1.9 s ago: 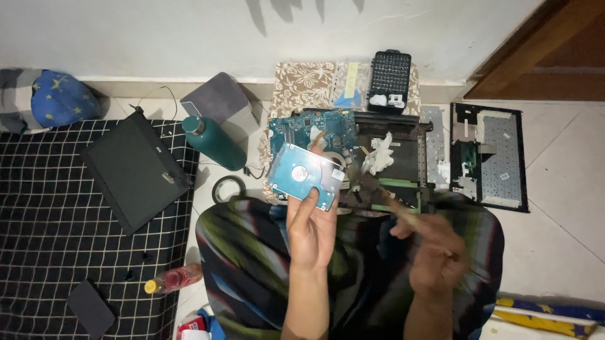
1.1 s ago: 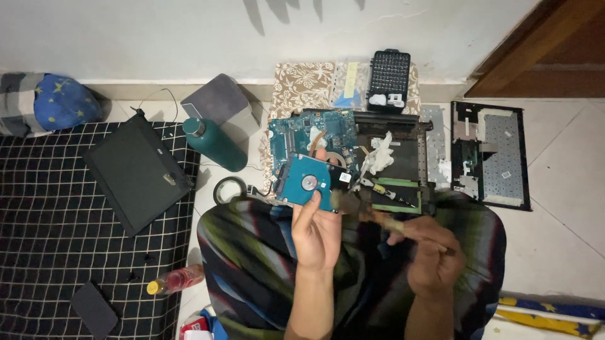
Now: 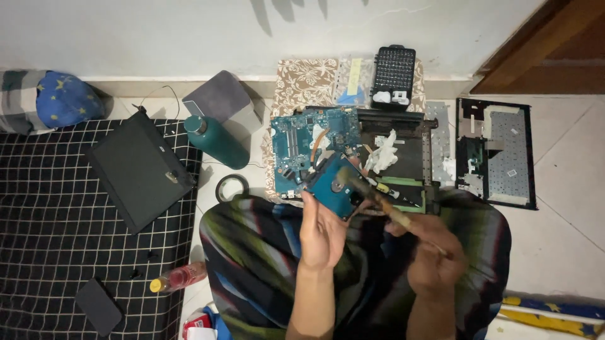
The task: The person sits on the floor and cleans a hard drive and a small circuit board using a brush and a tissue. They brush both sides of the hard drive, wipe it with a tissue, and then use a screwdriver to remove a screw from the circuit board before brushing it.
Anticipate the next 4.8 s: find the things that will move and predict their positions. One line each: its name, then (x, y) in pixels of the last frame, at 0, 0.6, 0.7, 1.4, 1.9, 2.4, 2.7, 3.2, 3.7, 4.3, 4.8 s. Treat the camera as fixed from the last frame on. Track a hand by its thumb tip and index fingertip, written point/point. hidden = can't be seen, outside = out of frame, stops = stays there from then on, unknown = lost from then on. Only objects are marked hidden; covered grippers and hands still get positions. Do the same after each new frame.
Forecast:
laptop hard drive: (338, 186) (349, 190) (352, 192) (356, 193) (342, 188) (349, 189) (345, 186) (350, 188) (360, 195) stops
wooden-handled paintbrush: (389, 210) (394, 221) (402, 202) (398, 227) (398, 230) (401, 228) (398, 220) (395, 233) (413, 208) (425, 211) (411, 231)
left hand: (301, 190)/(337, 159) (322, 191)/(359, 169) (319, 191)/(354, 169) (327, 195)/(362, 174) (309, 187)/(343, 158) (329, 194)/(337, 171) (326, 194)/(336, 168) (328, 194)/(338, 172) (347, 200)/(354, 175) (335, 199)/(354, 173) (341, 192)/(361, 178)
right hand: (427, 240)/(415, 230) (433, 242)/(424, 234) (428, 235)/(427, 222) (442, 251)/(427, 236) (433, 243)/(424, 235) (428, 243)/(420, 234) (429, 243)/(416, 233) (427, 243)/(410, 233) (443, 232)/(433, 223) (452, 221)/(438, 211) (456, 237)/(441, 227)

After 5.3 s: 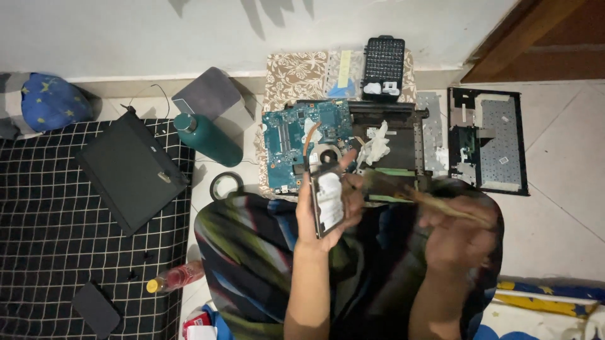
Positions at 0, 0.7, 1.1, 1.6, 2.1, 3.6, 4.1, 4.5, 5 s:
laptop hard drive: (328, 200) (342, 202) (349, 204) (342, 199) (342, 199) (338, 206) stops
wooden-handled paintbrush: (423, 200) (398, 214) (389, 230) (396, 210) (392, 224) hidden (397, 228) stops
left hand: (307, 172)/(351, 153) (319, 171)/(362, 163) (323, 171)/(357, 151) (312, 172)/(345, 149) (309, 173)/(343, 149) (336, 210)/(326, 152) (332, 191)/(326, 155) (325, 198)/(327, 168) (317, 204)/(329, 177)
right hand: (466, 216)/(462, 206) (428, 224)/(424, 217) (416, 229)/(409, 225) (439, 215)/(422, 211) (430, 220)/(411, 219) (406, 204)/(394, 217) (375, 222)/(372, 231) stops

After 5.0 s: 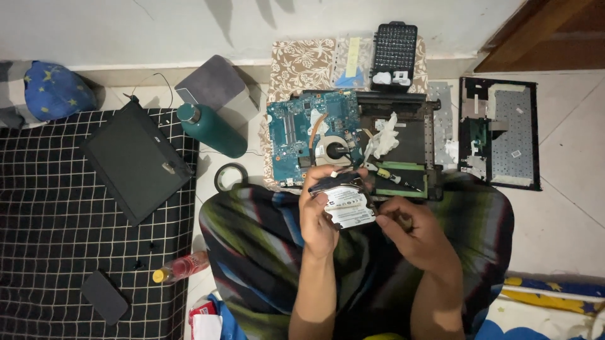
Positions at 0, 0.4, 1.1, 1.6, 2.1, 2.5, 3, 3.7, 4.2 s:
laptop hard drive: (346, 202) (347, 202) (367, 198) (370, 201) (370, 201) (370, 201) (369, 203) (372, 204) (374, 203)
wooden-handled paintbrush: (404, 222) (404, 219) (416, 220) (420, 225) (420, 226) (420, 227) (421, 228) (424, 228) (427, 227)
left hand: (324, 197)/(336, 168) (326, 200)/(339, 169) (337, 212)/(350, 156) (343, 214)/(355, 163) (345, 209)/(355, 167) (345, 209)/(359, 169) (346, 208)/(361, 170) (348, 217)/(364, 171) (351, 208)/(364, 173)
right hand: (382, 214)/(381, 226) (387, 212)/(384, 223) (393, 210)/(391, 226) (395, 216)/(398, 231) (397, 217)/(399, 231) (398, 215)/(398, 233) (399, 214)/(399, 236) stops

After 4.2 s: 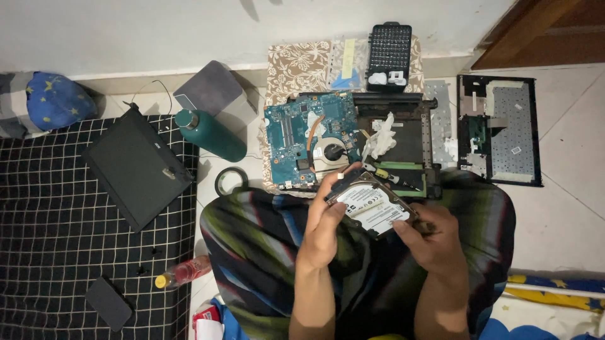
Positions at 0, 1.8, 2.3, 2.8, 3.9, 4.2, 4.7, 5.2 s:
laptop hard drive: (370, 203) (374, 182) (382, 179) (386, 183) (404, 169) (381, 168) (374, 213) (400, 218)
wooden-handled paintbrush: (423, 227) (421, 203) (430, 201) (433, 204) (443, 202) (424, 200) (437, 210) (451, 219)
left hand: (347, 209)/(359, 174) (355, 234)/(347, 263) unknown
right hand: (398, 213)/(400, 234) (406, 203)/(403, 192) (413, 202)/(409, 186) (416, 204)/(413, 194) (425, 194)/(418, 177) (405, 196)/(400, 181) (409, 213)/(408, 193) (415, 217)/(418, 209)

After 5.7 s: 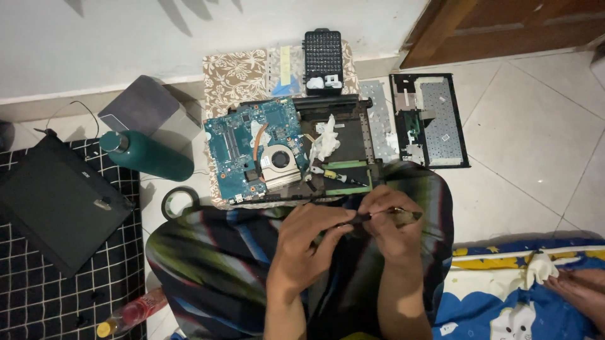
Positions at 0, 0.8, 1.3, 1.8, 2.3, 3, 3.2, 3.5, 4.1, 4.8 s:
laptop hard drive: (352, 224) (344, 223) (350, 219) (350, 221) (343, 224) (329, 223) (325, 224) (323, 226) (313, 204) (282, 197)
wooden-handled paintbrush: (402, 218) (406, 215) (397, 212) (399, 216) (400, 219) (400, 215) (395, 216) (386, 219) (369, 214) (357, 207)
left hand: (347, 232)/(349, 219) (346, 233)/(345, 217) (342, 230)/(343, 215) (344, 232)/(345, 216) (347, 233)/(346, 217) (328, 235)/(330, 213) (325, 233)/(326, 213) (328, 232)/(329, 211) (306, 204)/(295, 175) (287, 199)/(279, 172)
right hand: (376, 216)/(376, 209) (387, 212)/(383, 204) (369, 214)/(370, 203) (371, 215)/(370, 208) (371, 216)/(370, 211) (370, 211)/(368, 207) (365, 217)/(362, 209) (355, 218)/(352, 213) (345, 216)/(344, 192) (397, 182)/(350, 177)

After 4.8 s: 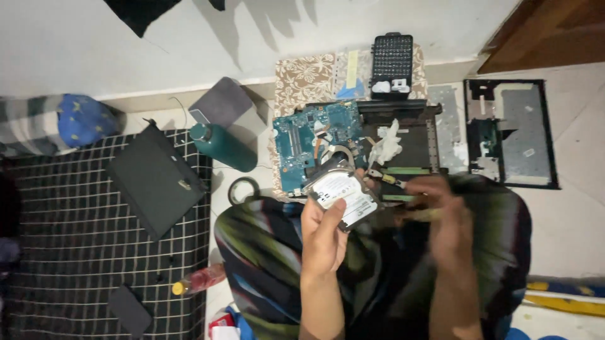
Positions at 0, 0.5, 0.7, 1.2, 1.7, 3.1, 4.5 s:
laptop hard drive: (340, 195) (336, 186) (339, 181) (350, 184) (352, 193) (364, 195) (341, 192)
wooden-handled paintbrush: (416, 215) (400, 212) (403, 211) (407, 206) (437, 212) (411, 235) (440, 215)
left hand: (345, 198)/(340, 172) (346, 200)/(335, 170) (352, 208)/(342, 170) (356, 213)/(351, 170) (347, 204)/(339, 167) (354, 228)/(353, 171) (340, 220)/(324, 169)
right hand: (464, 194)/(411, 184) (461, 222)/(413, 206) (433, 212)/(409, 198) (451, 208)/(410, 206) (483, 227)/(457, 227) (444, 244)/(402, 244) (490, 235)/(447, 237)

